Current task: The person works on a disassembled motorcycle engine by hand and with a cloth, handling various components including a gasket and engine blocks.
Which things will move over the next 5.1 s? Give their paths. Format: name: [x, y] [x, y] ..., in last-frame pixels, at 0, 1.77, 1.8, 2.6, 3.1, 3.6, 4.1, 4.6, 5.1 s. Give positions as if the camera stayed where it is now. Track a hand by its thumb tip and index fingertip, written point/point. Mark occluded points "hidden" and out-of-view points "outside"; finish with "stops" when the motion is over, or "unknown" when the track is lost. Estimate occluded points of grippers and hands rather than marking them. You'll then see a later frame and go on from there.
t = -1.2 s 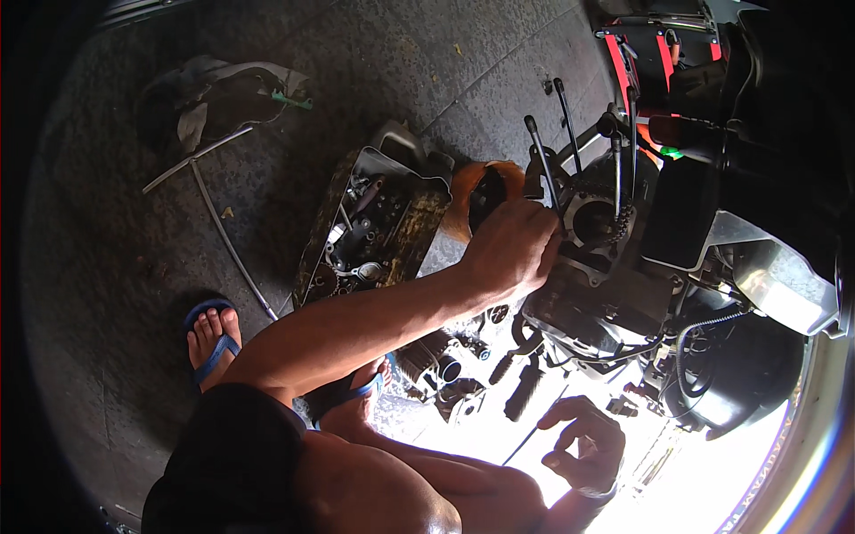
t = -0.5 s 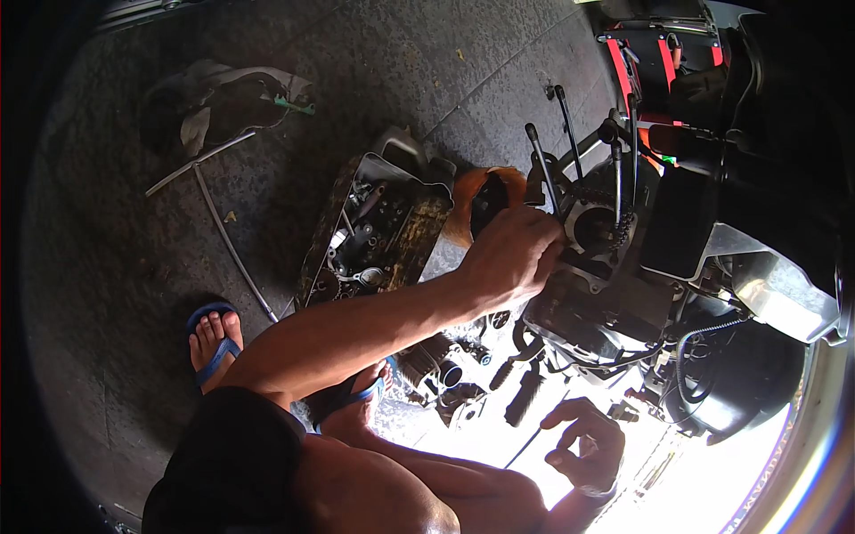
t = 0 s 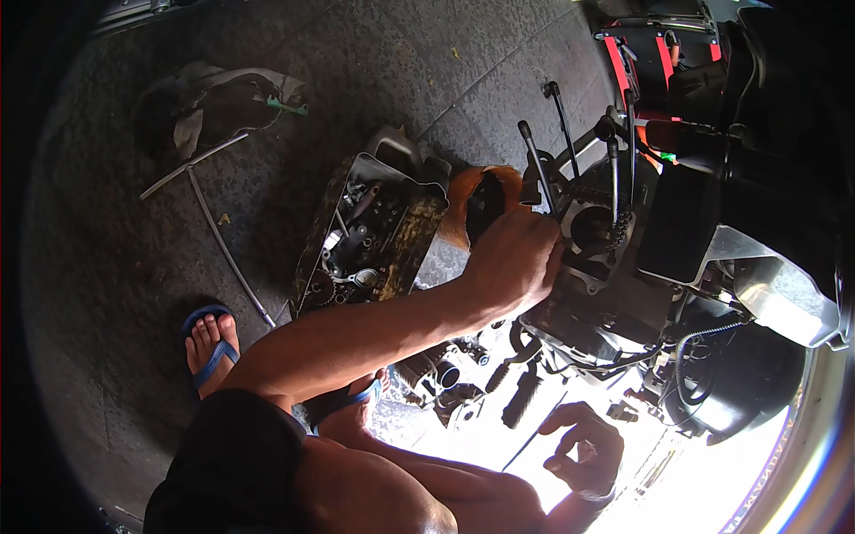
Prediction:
left hand: [555, 247]/[551, 244] [536, 252]/[532, 251] [536, 252]/[532, 251] [539, 214]/[533, 221] [557, 221]/[546, 227] [557, 207]/[552, 204] [561, 190]/[550, 190] [557, 184]/[547, 187] [536, 228]/[527, 246]

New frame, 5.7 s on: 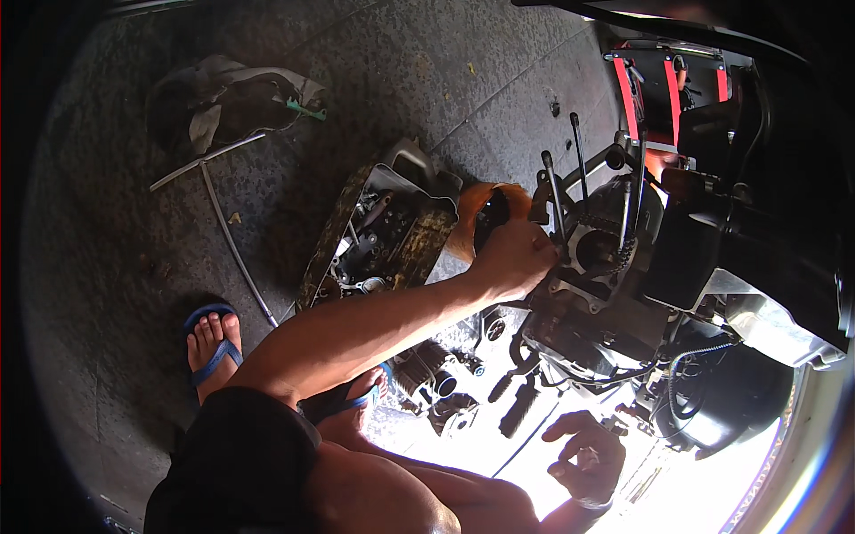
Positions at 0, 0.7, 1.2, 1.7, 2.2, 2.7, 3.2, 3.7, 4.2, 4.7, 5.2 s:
dirty grey cloth rag: [232, 105] [232, 105] [232, 105] [232, 105] [232, 105] [232, 105] [232, 105] [232, 105] [232, 105] [232, 91] [137, 165]
left hand: [556, 251]/[541, 264] [552, 245]/[540, 252] [550, 242]/[543, 250] [559, 239]/[562, 235] [559, 252]/[567, 250] [560, 242]/[564, 240] [553, 236]/[559, 234] [534, 218]/[535, 217] [301, 250]/[294, 234] [185, 58]/[187, 58] unknown
right hand: [541, 468]/[562, 457] [543, 468]/[562, 458] [540, 467]/[559, 455] [541, 467]/[561, 456] [541, 467]/[560, 454] [541, 469]/[560, 455] [540, 467]/[560, 454] [542, 467]/[561, 455] [518, 470]/[524, 461] [451, 486]/[460, 471] [143, 275]/[193, 191]

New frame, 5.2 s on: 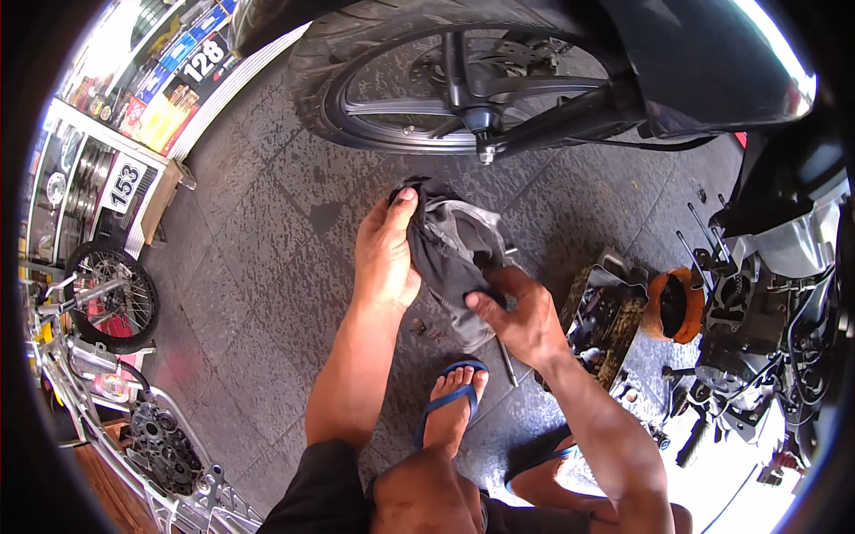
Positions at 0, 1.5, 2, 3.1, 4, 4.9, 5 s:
dirty grey cloth rag: [452, 251] [669, 278] [647, 234] [652, 309] [645, 202] [660, 342] [671, 330]
left hand: [406, 187]/[419, 185] [704, 277]/[704, 271] [684, 242]/[683, 236] [686, 288]/[680, 292] [683, 203]/[680, 192] [690, 335]/[686, 316] [692, 331]/[692, 313]
right hand: [476, 301]/[501, 267] [699, 420]/[699, 417] [683, 427]/[695, 424] [676, 428]/[691, 424] [679, 426]/[692, 423] stops

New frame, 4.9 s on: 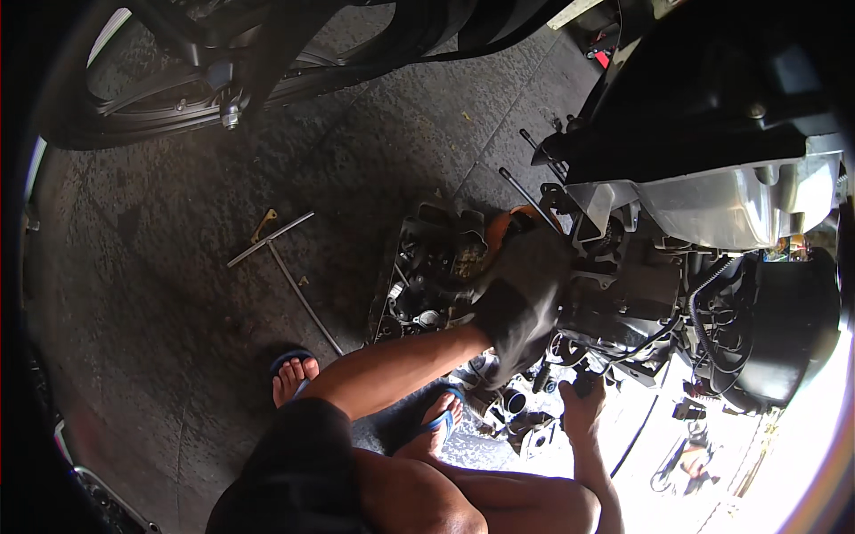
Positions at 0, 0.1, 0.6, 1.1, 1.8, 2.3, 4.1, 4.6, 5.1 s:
dirty grey cloth rag: [518, 294] [530, 278] [514, 308] [533, 299] [537, 259] [522, 242] [546, 282] [553, 277] [569, 251]
left hand: [552, 289]/[545, 267] [555, 284]/[552, 261] [544, 306]/[537, 295] [558, 312]/[554, 301] [573, 258]/[569, 245] [555, 247]/[554, 232] [552, 285]/[567, 254] [581, 272]/[584, 265] [576, 269]/[574, 256]

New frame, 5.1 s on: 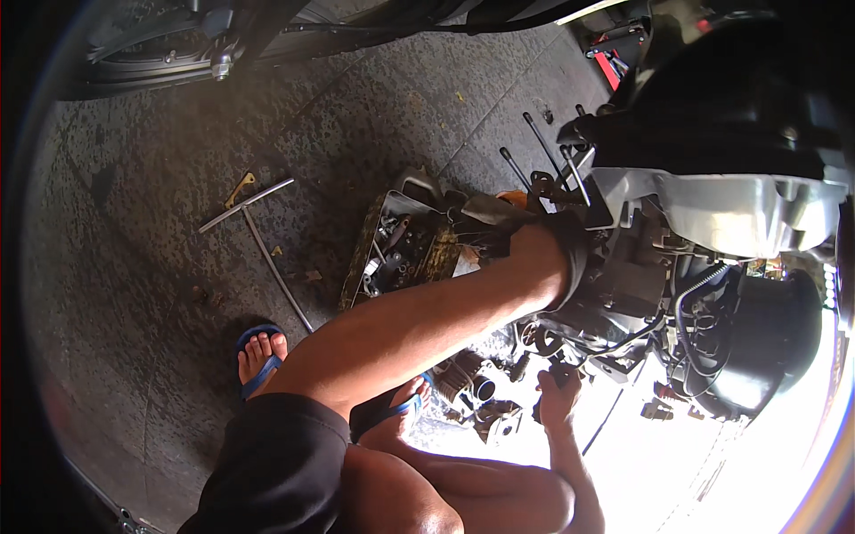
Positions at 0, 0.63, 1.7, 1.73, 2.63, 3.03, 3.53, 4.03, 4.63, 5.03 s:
dirty grey cloth rag: [554, 243] [520, 183] [557, 177] [560, 175] [453, 241] [506, 273] [552, 267] [512, 271] [433, 269] [415, 303]
left hand: [560, 262]/[558, 248] [560, 166]/[576, 158] [594, 146]/[604, 143] [594, 147]/[604, 144] [497, 234]/[508, 219] [532, 242]/[550, 225] [578, 264]/[597, 244] [549, 253]/[561, 252] [471, 240]/[468, 206] [457, 294]/[470, 273]

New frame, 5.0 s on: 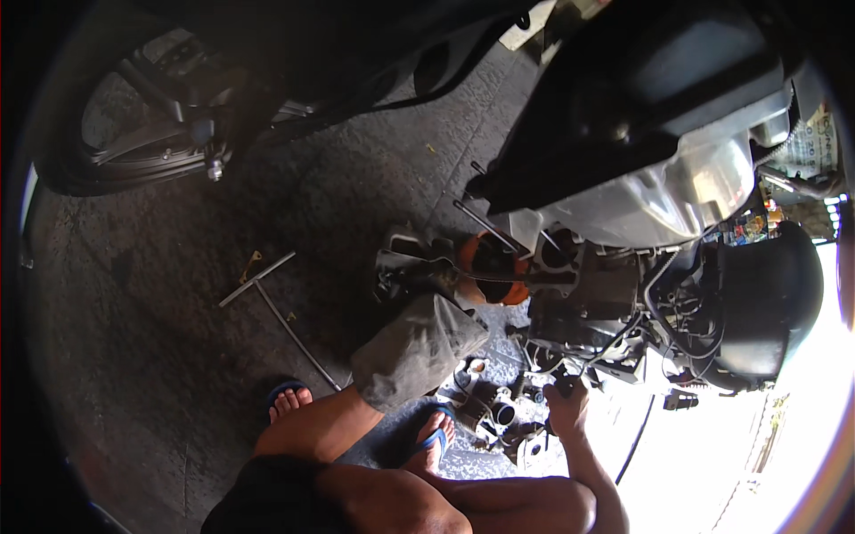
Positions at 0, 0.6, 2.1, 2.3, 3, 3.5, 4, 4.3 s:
dirty grey cloth rag: [417, 344] [510, 314] [494, 317] [500, 311] [526, 281] [521, 285] [459, 255] [423, 279]
left hand: [452, 331]/[459, 311] [541, 316]/[546, 290] [512, 311]/[509, 296] [528, 304]/[518, 286] [535, 296]/[532, 289] [552, 268]/[554, 251] [489, 210]/[486, 206] [448, 230]/[446, 232]

